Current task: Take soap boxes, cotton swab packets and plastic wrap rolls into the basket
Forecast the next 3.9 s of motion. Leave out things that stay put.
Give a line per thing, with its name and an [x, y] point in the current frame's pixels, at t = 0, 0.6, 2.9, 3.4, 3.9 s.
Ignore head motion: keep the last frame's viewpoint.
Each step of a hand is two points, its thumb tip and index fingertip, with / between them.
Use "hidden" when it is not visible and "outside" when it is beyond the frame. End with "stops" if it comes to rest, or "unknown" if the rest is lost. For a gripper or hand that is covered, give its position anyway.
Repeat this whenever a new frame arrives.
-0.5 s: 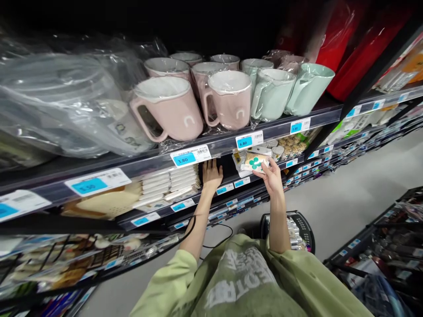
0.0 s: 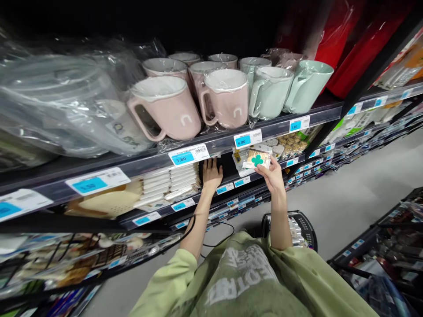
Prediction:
cotton swab packet with green clover: [257, 159] [266, 157] hidden hidden hidden
left hand: [220, 166]/[216, 158] [220, 166]/[216, 157] [219, 167]/[216, 159] [218, 167]/[215, 159] [223, 169]/[224, 163]

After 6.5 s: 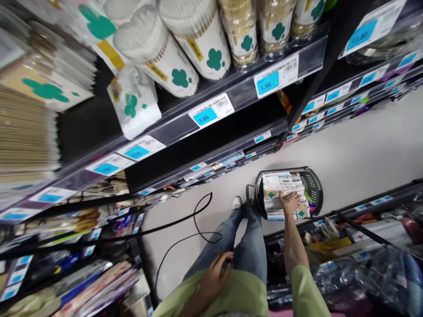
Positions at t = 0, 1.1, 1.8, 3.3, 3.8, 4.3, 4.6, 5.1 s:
cotton swab packet with green clover: [288, 195] [214, 212] [185, 234] [193, 245] [203, 240] [216, 237] [217, 235] [193, 239]
left hand: [229, 265]/[237, 255] [212, 227]/[219, 207] [153, 253]/[176, 237] [198, 249]/[195, 241] [188, 255]/[207, 232] [205, 263]/[215, 244] [208, 252]/[206, 230] [191, 248]/[191, 240]
right hand: [281, 197]/[296, 193] [214, 235]/[215, 212] [197, 244]/[213, 251] [191, 265]/[204, 266] [211, 239]/[222, 224] [225, 234]/[233, 221] [220, 237]/[231, 224] [211, 237]/[216, 226]

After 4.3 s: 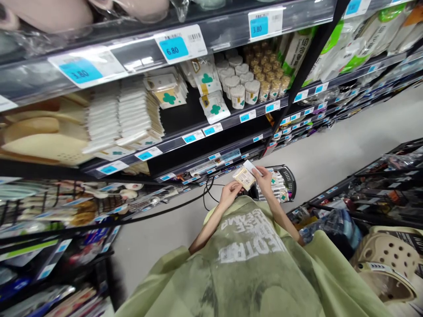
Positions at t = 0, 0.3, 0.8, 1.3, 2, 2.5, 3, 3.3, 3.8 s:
cotton swab packet with green clover: [246, 175] [246, 175] [233, 178] [229, 177] [234, 179] [190, 116] [173, 97] [173, 92] [176, 92]
left hand: [243, 185]/[242, 184] [240, 186]/[236, 179] [231, 184]/[229, 182] [230, 183]/[220, 177] [229, 173]/[233, 175] [173, 114]/[179, 111] [166, 101]/[162, 90] [166, 97]/[155, 81] [170, 99]/[158, 81]
right hand: [253, 168]/[253, 169] [252, 169]/[252, 170] [246, 171]/[244, 172] [238, 177]/[240, 182] [239, 179]/[240, 183] [247, 178]/[245, 177] [250, 176]/[248, 176] [252, 176]/[250, 176] [253, 177]/[251, 178]

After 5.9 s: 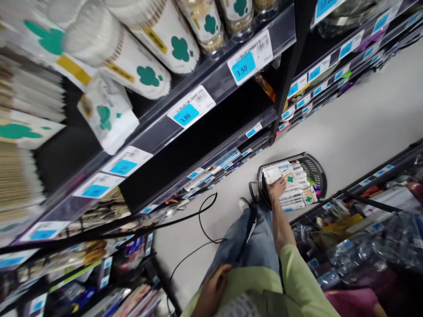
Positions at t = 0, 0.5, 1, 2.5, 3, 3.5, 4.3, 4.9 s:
cotton swab packet with green clover: [272, 175] [261, 195] [230, 247] outside outside outside outside outside
cotton swab packet with green clover: hidden hidden [240, 227] [177, 271] [149, 290] [170, 270] [166, 279] [166, 271]
left hand: [229, 276]/[235, 268] [234, 275]/[241, 268] [238, 281]/[231, 227] outside unknown

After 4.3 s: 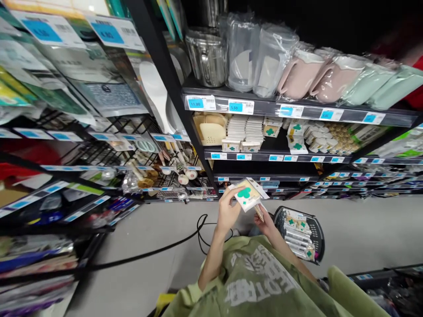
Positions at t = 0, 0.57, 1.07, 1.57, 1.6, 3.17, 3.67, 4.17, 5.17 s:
cotton swab packet with green clover: [248, 194] [236, 186] [234, 187] [245, 193] [249, 193] hidden [279, 134] [276, 132] [275, 132]
cotton swab packet with green clover: [259, 212] [255, 210] [257, 212] [270, 212] [271, 211] [302, 213] hidden hidden [324, 194]
left hand: [245, 196]/[246, 188] [239, 190]/[231, 186] [237, 192]/[230, 185] [245, 195]/[247, 195] [246, 196]/[250, 196] unknown

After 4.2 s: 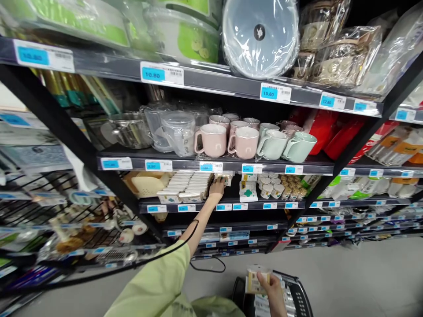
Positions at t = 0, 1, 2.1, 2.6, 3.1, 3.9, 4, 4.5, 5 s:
cotton swab packet with green clover: hidden [269, 254] [281, 262] outside [256, 291] [289, 253] [289, 253] [263, 215] [221, 180]
left hand: [224, 187]/[225, 181] [224, 189]/[224, 185] [223, 194]/[226, 190] stops

